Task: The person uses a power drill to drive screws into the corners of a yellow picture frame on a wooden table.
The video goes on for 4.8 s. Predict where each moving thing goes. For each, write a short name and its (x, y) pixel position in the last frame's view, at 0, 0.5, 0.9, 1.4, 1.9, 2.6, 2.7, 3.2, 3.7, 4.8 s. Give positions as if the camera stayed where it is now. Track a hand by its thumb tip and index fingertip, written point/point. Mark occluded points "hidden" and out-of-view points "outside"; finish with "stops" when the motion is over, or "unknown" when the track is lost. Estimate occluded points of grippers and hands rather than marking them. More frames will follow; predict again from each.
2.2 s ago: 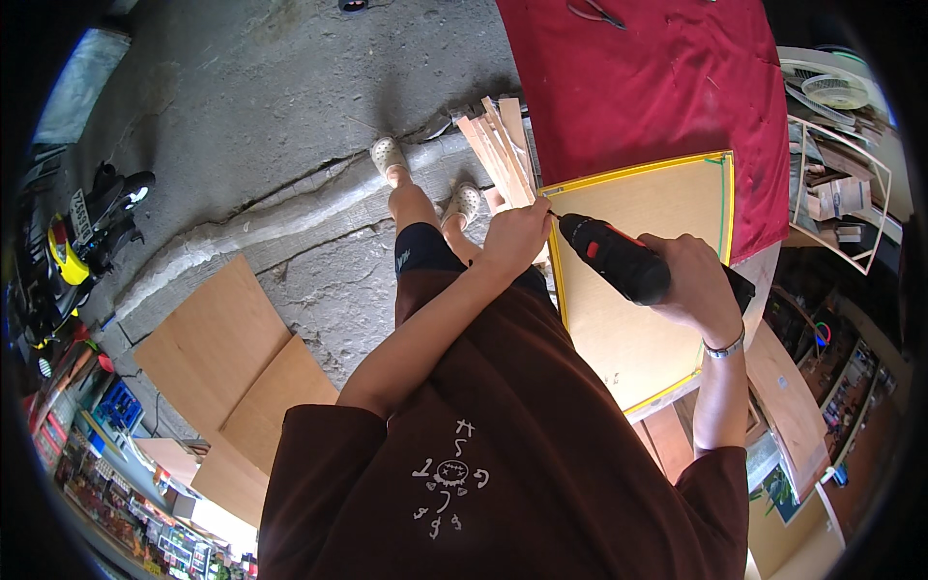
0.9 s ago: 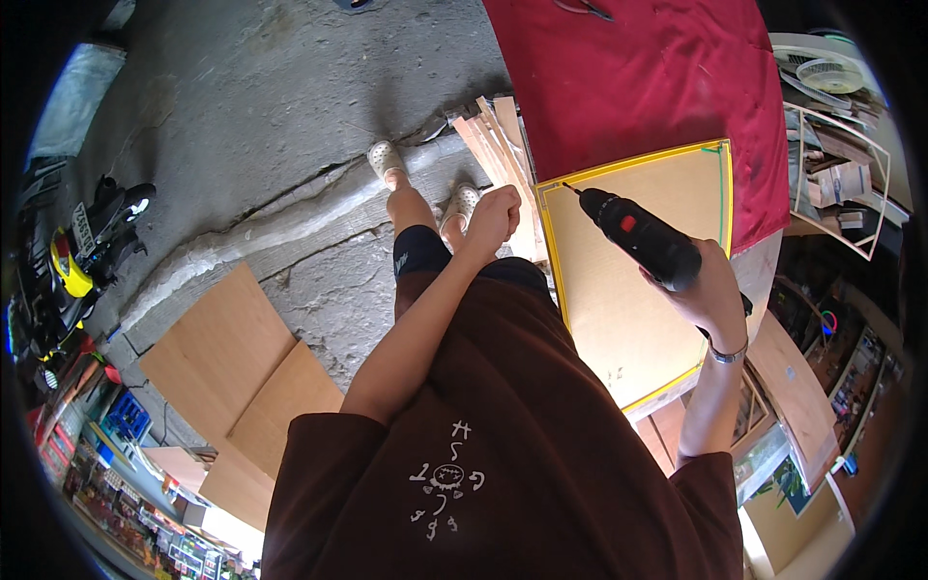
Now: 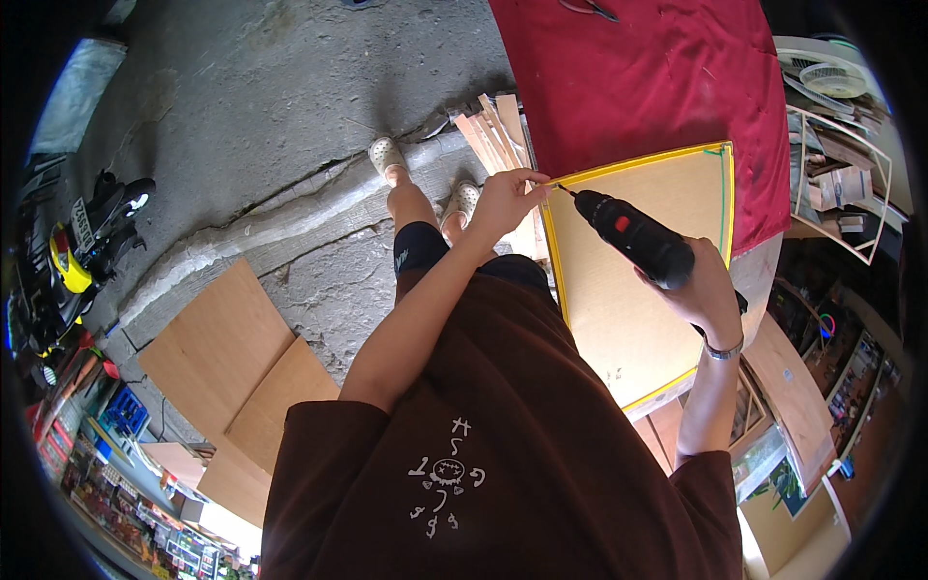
black and red cordless drill: (648, 244) (643, 241) (639, 220) (641, 223) (639, 223) (621, 232) (617, 241) (656, 297) (603, 317) (665, 239)
left hand: (550, 190)/(545, 179) (547, 189)/(543, 188) (542, 191)/(538, 189) (548, 190)/(553, 175) (548, 186)/(559, 183) (537, 180)/(540, 174) (538, 181)/(536, 173) (517, 131)/(514, 139) (554, 120)/(524, 132) (605, 111)/(583, 114)
right hand: (644, 269)/(660, 250) (655, 252)/(659, 231) (656, 237)/(653, 216) (663, 240)/(657, 220) (666, 241)/(657, 219) (645, 247)/(643, 228) (644, 256)/(643, 238) (638, 316)/(657, 305) (565, 313)/(585, 300) (655, 235)/(675, 244)

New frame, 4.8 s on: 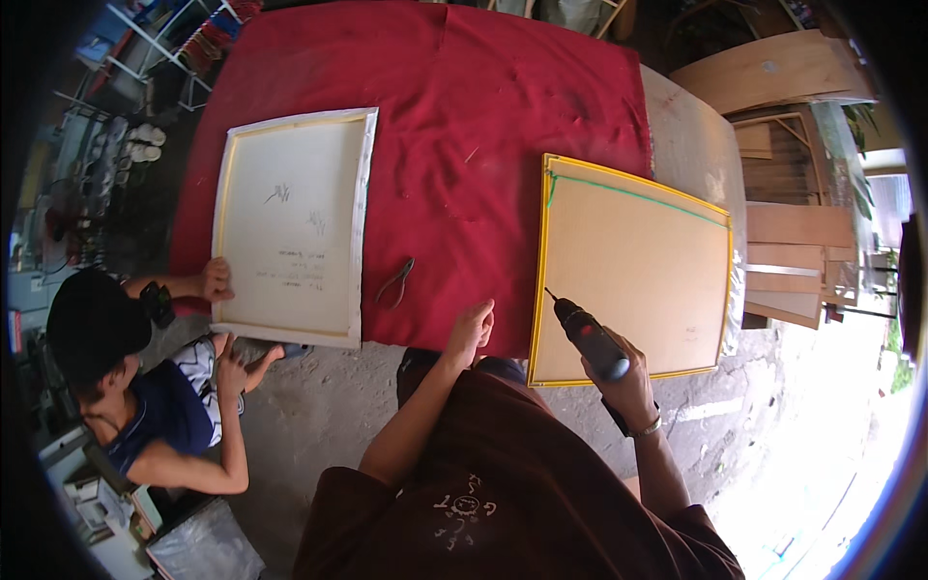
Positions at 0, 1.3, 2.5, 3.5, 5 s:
black and red cordless drill: (596, 345) (619, 213) (617, 179) (610, 167) (640, 188)
left hand: (488, 300)/(486, 324) (564, 181)/(584, 185) (558, 181)/(574, 190) (551, 186)/(552, 181) (551, 185)/(551, 182)
right hand: (588, 359)/(605, 331) (604, 235)/(610, 229) (611, 201)/(621, 196) (611, 188)/(616, 180) (633, 211)/(642, 201)

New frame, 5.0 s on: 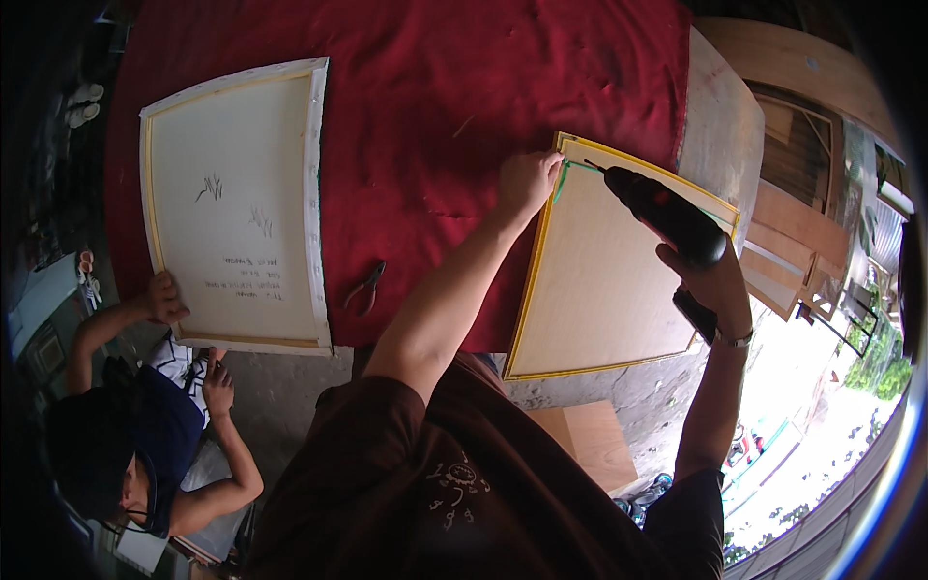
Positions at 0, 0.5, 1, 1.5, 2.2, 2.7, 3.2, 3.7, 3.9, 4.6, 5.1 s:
black and red cordless drill: (676, 222) (665, 264) (646, 217) (644, 203) (639, 168) (642, 168) (645, 170) (660, 185) (675, 233) (670, 199) (662, 187)
left hand: (561, 160)/(560, 156) (558, 157)/(554, 155) (558, 171)/(551, 152) (558, 171)/(554, 152) (558, 169)/(552, 151) (559, 170)/(555, 149) (558, 170)/(555, 150) (558, 170)/(555, 148) (543, 153)/(550, 155) (540, 174)/(521, 185) (554, 200)/(555, 168)
right hand: (661, 252)/(672, 234) (650, 291)/(662, 273) (629, 242)/(643, 228) (630, 230)/(641, 212) (643, 195)/(639, 162) (642, 198)/(645, 168) (645, 199)/(652, 182) (652, 219)/(664, 196) (656, 267)/(675, 236) (655, 226)/(662, 207) (649, 213)/(661, 198)

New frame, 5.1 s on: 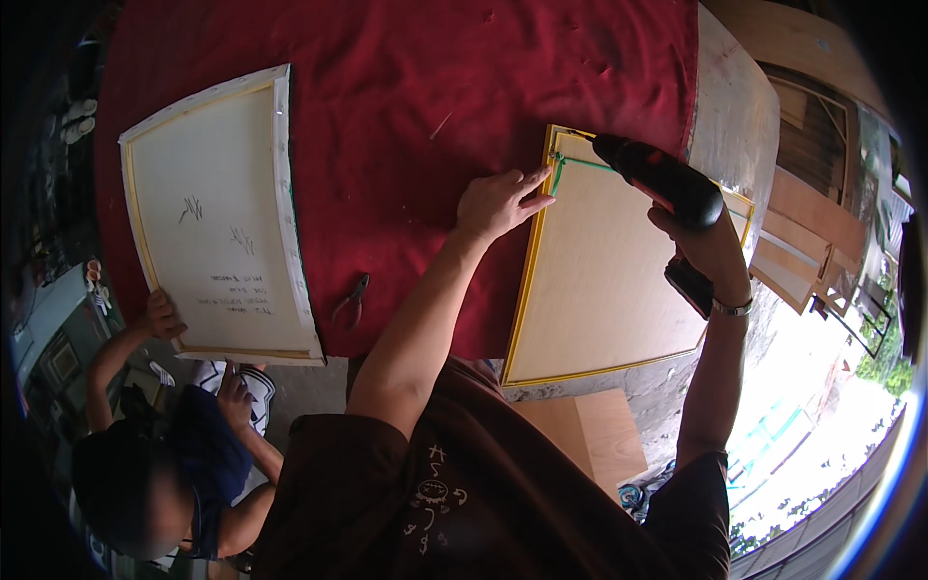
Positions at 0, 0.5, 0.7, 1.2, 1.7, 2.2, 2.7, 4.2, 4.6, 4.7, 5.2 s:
black and red cordless drill: (668, 184) (667, 181) (664, 171) (667, 143) (666, 147) (670, 149) (700, 227) (641, 216) stops
right hand: (653, 215)/(667, 196) (653, 213)/(669, 191) (668, 200)/(677, 152) (673, 180)/(682, 135) (674, 182)/(685, 135) (681, 176)/(682, 136) (690, 253)/(715, 212) (629, 246)/(651, 223) (627, 249)/(647, 225) (627, 248)/(649, 224) (630, 242)/(650, 209)

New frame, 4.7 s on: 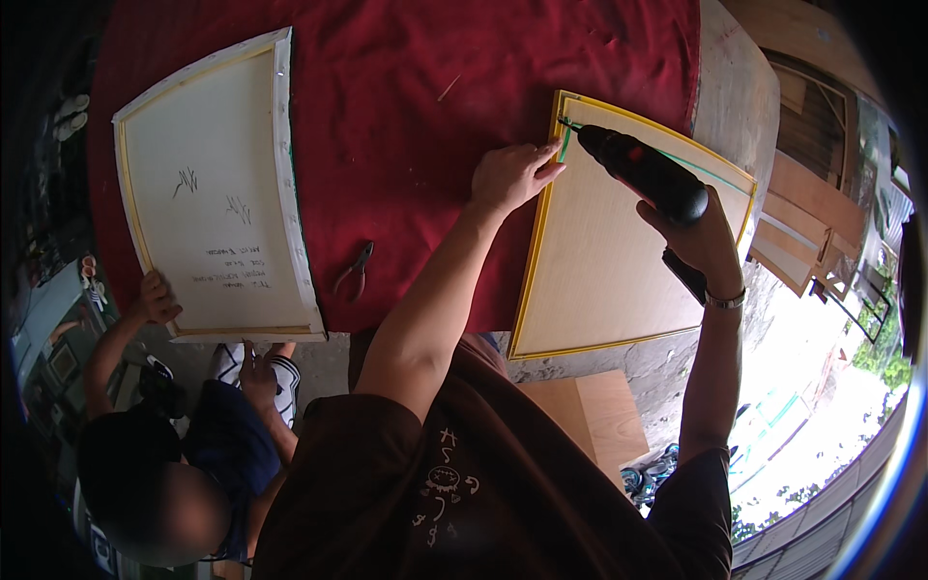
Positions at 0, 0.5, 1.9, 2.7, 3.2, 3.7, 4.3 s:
black and red cordless drill: (654, 175) (655, 169) (645, 120) (620, 317) (397, 194) (402, 203) (413, 206)
left hand: (561, 164)/(559, 139) (560, 165)/(559, 140) (560, 164)/(554, 140) (495, 188)/(491, 215) (324, 250)/(328, 249) (379, 256)/(391, 259) (568, 364)/(573, 370)
right hand: (640, 212)/(659, 189) (643, 204)/(661, 173) (660, 154)/(655, 109) (609, 336)/(623, 311) (404, 227)/(435, 187) (469, 255)/(486, 225) (589, 365)/(577, 356)

